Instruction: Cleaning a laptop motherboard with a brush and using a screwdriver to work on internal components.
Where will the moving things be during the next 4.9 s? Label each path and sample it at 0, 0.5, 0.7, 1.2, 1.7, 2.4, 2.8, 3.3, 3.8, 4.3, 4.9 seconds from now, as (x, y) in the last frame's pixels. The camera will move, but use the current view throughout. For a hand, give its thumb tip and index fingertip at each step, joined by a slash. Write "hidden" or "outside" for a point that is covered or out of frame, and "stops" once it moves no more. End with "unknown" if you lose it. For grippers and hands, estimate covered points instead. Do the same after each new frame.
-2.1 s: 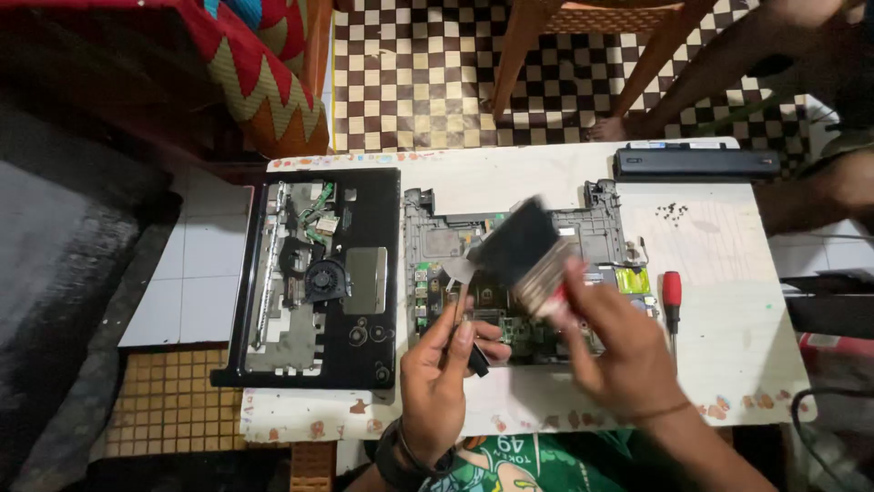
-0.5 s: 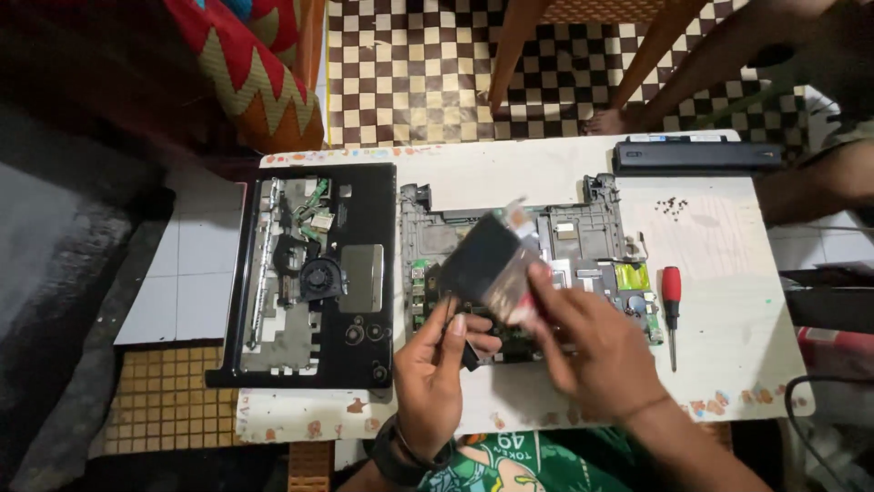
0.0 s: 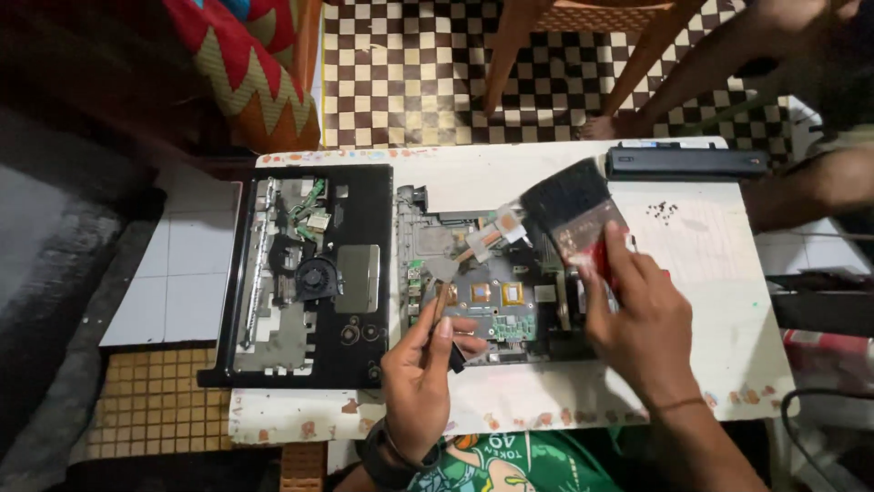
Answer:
paintbrush with red handle: (587, 235) (500, 279) (547, 255) (620, 223) (593, 258) (526, 284) (549, 319) (546, 305) (536, 320) (567, 258) (522, 318)
laptop heatsink with copper heat pipe: (445, 269) (445, 302) (447, 267) (473, 299) (510, 274) (487, 259) (478, 273) (469, 296) (457, 301) (459, 303) (470, 273)
left hand: (445, 324)/(453, 294) (454, 321)/(459, 288) (447, 321)/(449, 282) (436, 318)/(461, 307) (424, 260)/(465, 243) (500, 276)/(500, 278) (454, 305)/(463, 304) (429, 346)/(432, 347) (418, 362)/(415, 381) (426, 362)/(416, 387) (434, 366)/(424, 388)
right hand: (591, 273)/(611, 224) (518, 323)/(522, 265) (560, 297)/(570, 248) (599, 274)/(599, 250) (555, 298)/(560, 288) (520, 319)/(528, 262) (576, 349)/(574, 276) (579, 335)/(558, 283) (559, 365)/(547, 290) (567, 311)/(585, 239) (543, 369)/(535, 294)

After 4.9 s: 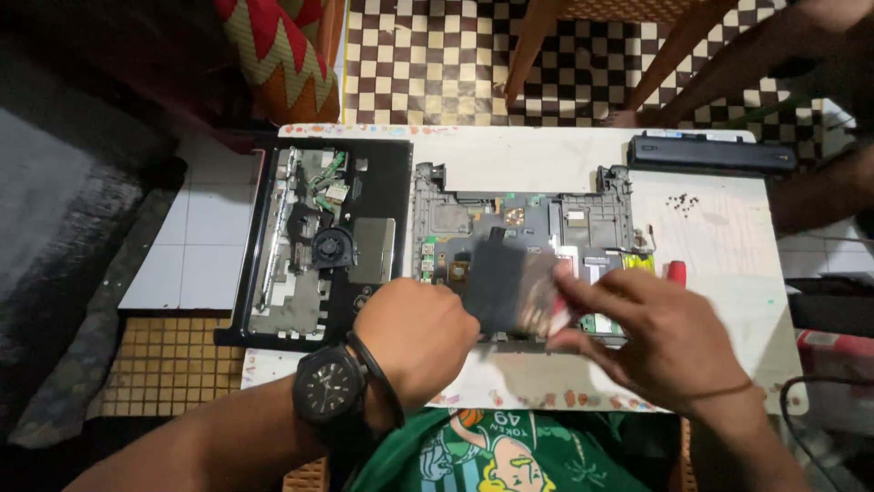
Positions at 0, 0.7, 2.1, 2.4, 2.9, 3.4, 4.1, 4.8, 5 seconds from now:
paintbrush with red handle: (538, 297) (618, 232) (588, 244) (569, 257) (556, 271) (613, 234) (606, 237) (544, 330) (548, 303)
laptop heatsink with copper heat pipe: (489, 250) (487, 289) (476, 271) (478, 271) (467, 276) (452, 258) (469, 262) (436, 251) (461, 250)
left hand: (448, 338)/(437, 359) (490, 335)/(459, 323) (442, 295)/(469, 329) (447, 296)/(475, 332) (442, 293)/(474, 329) (416, 288)/(457, 318) (433, 290)/(480, 315) (431, 286)/(447, 279) (461, 295)/(469, 281)
right hand: (556, 348)/(554, 274) (611, 278)/(645, 215) (587, 299)/(613, 234) (571, 308)/(598, 246) (558, 335)/(579, 267) (597, 280)/(637, 228) (590, 284)/(635, 234) (561, 388)/(561, 313) (551, 369)/(575, 293)

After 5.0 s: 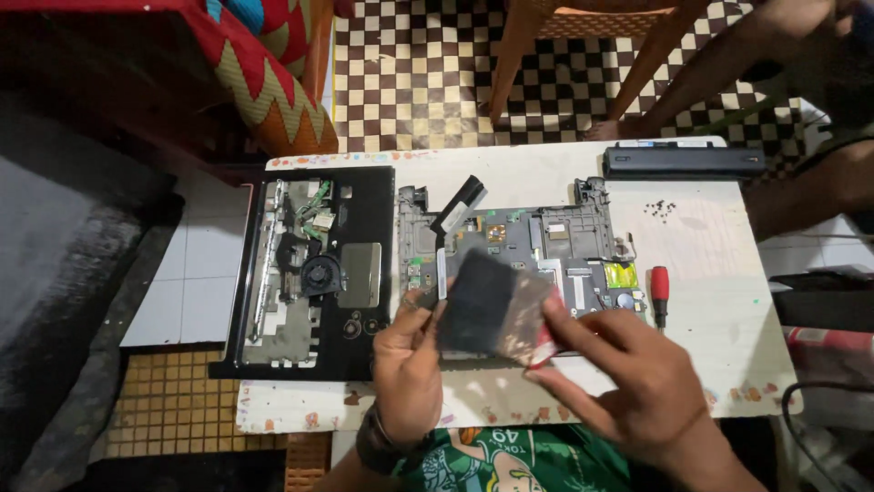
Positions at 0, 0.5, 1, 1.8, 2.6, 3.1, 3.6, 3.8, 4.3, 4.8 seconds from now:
paintbrush with red handle: (526, 317) (526, 307) (561, 276) (559, 378) (542, 282) (516, 296) (566, 248) (510, 280) (604, 228) (692, 244)
laptop heatsink with copper heat pipe: (441, 271) (406, 261) (380, 261) (433, 332) (429, 255) (423, 296) (427, 266) (427, 285) (424, 265) (515, 307)
left hand: (444, 314)/(451, 300) (419, 297)/(427, 288) (394, 292)/(406, 278) (374, 285)/(443, 267) (423, 310)/(440, 312) (421, 323)/(449, 334) (414, 320)/(438, 333) (421, 314)/(447, 330) (410, 316)/(436, 329) (497, 363)/(520, 349)
right hand: (535, 383)/(550, 306) (542, 365)/(541, 299) (562, 325)/(585, 271) (557, 361)/(551, 326) (555, 341)/(583, 265) (546, 311)/(549, 327) (592, 320)/(583, 261) (552, 342)/(531, 290) (618, 293)/(625, 239) (604, 276)/(605, 271)

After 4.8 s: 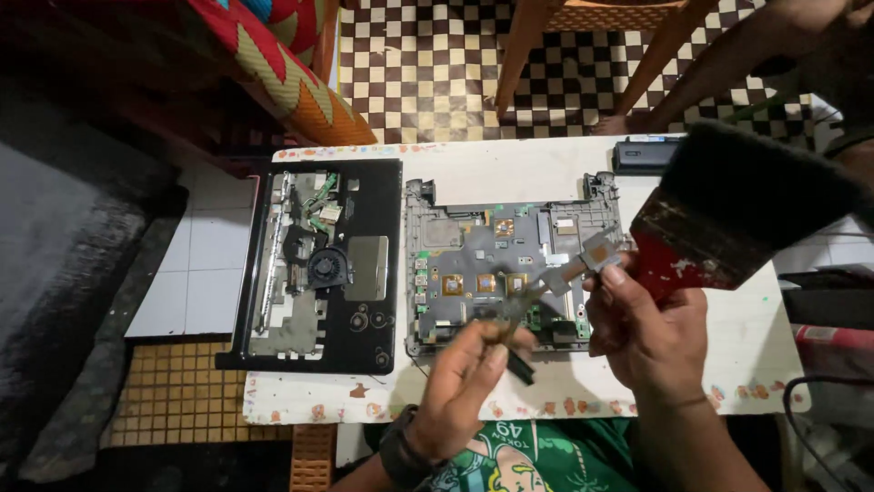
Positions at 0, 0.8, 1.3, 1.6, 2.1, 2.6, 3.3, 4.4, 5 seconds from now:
paintbrush with red handle: (703, 239) (519, 288) (543, 286) (536, 289) (609, 242) (557, 296) (542, 299) (541, 316) (539, 309)
laptop heatsink with copper heat pipe: (522, 301) (413, 288) (422, 295) (421, 298) (434, 301) (417, 293) (422, 302) (333, 282) (267, 245)
left hand: (503, 356)/(527, 343) (423, 291)/(438, 284) (424, 304)/(435, 299) (429, 306)/(438, 300) (423, 308)/(428, 292) (384, 279)/(393, 276) (396, 285)/(410, 281) (294, 271)/(301, 253) (280, 205)/(293, 214)
right hand: (612, 270)/(614, 265) (578, 339)/(545, 295) (599, 348)/(569, 302) (589, 352)/(559, 300) (634, 295)/(627, 263) (598, 336)/(585, 303) (576, 338)/(562, 307) (580, 351)/(565, 322) (575, 343)/(562, 320)

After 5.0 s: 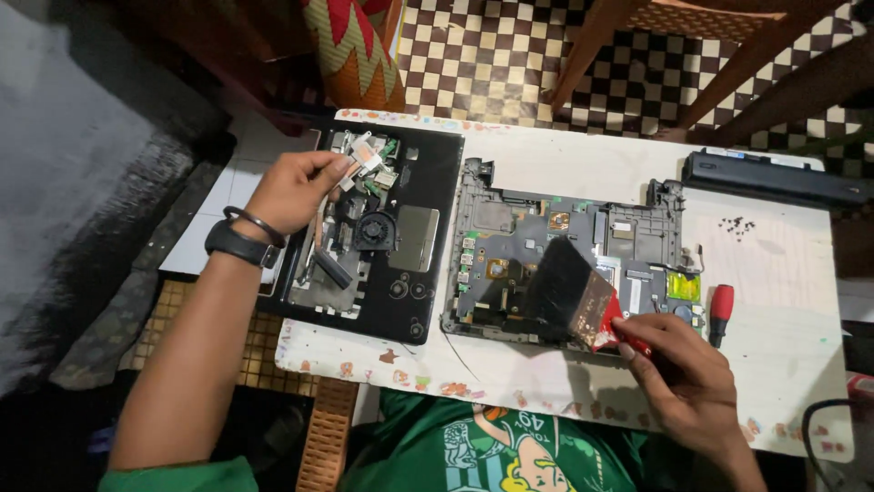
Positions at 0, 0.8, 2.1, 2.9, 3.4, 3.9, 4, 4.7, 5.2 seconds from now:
paintbrush with red handle: (593, 309) (584, 315) (726, 259) (616, 325) (595, 294) (641, 249) (594, 282) (557, 279) (630, 303)
laptop heatsink with copper heat pipe: (328, 200) (350, 199) stops
left hand: (345, 162)/(353, 174) (387, 185)/(376, 171) (499, 295)/(482, 229) (506, 313)/(505, 266) (504, 316)/(505, 266) (482, 335)/(473, 289) (480, 331)/(474, 294) (475, 324)/(473, 296) (479, 333)/(473, 301)
right hand: (626, 350)/(616, 323) (618, 352)/(604, 324) (791, 353)/(734, 274) (632, 307)/(608, 311) (596, 295)/(591, 289) (659, 262)/(648, 239) (616, 296)/(592, 275) (572, 278)/(547, 275) (645, 288)/(618, 293)

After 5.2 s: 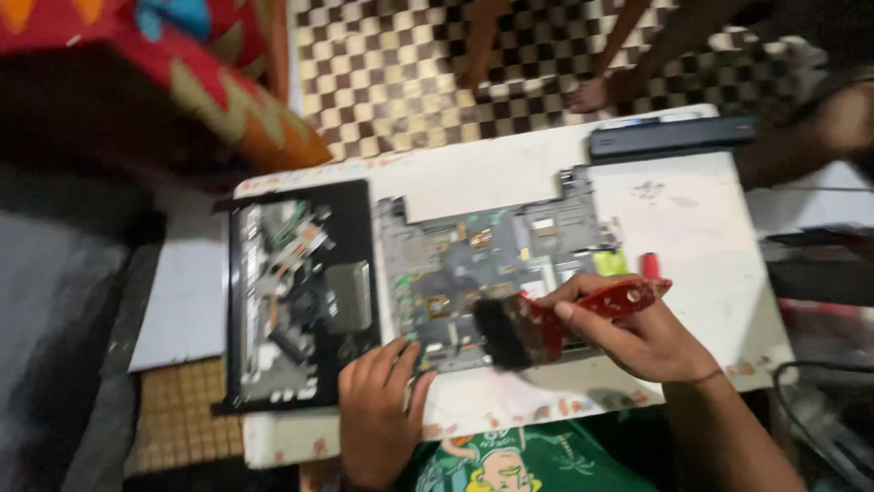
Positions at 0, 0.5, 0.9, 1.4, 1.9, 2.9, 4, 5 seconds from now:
paintbrush with red handle: (553, 323) (582, 293) (656, 271) (593, 291) (571, 332) (658, 296) (589, 297) (507, 267)
left hand: (434, 376)/(420, 346) (440, 361)/(425, 328) (438, 357)/(424, 332) (438, 355)/(425, 329) (437, 356)/(426, 326) (439, 356)/(426, 328) (438, 351)/(427, 325) (440, 377)/(409, 333)
right hand: (562, 306)/(541, 313) (566, 301)/(560, 283) (645, 266)/(635, 252) (590, 305)/(578, 260) (593, 351)/(570, 320) (637, 297)/(630, 283) (572, 308)/(574, 315) (517, 280)/(497, 250)

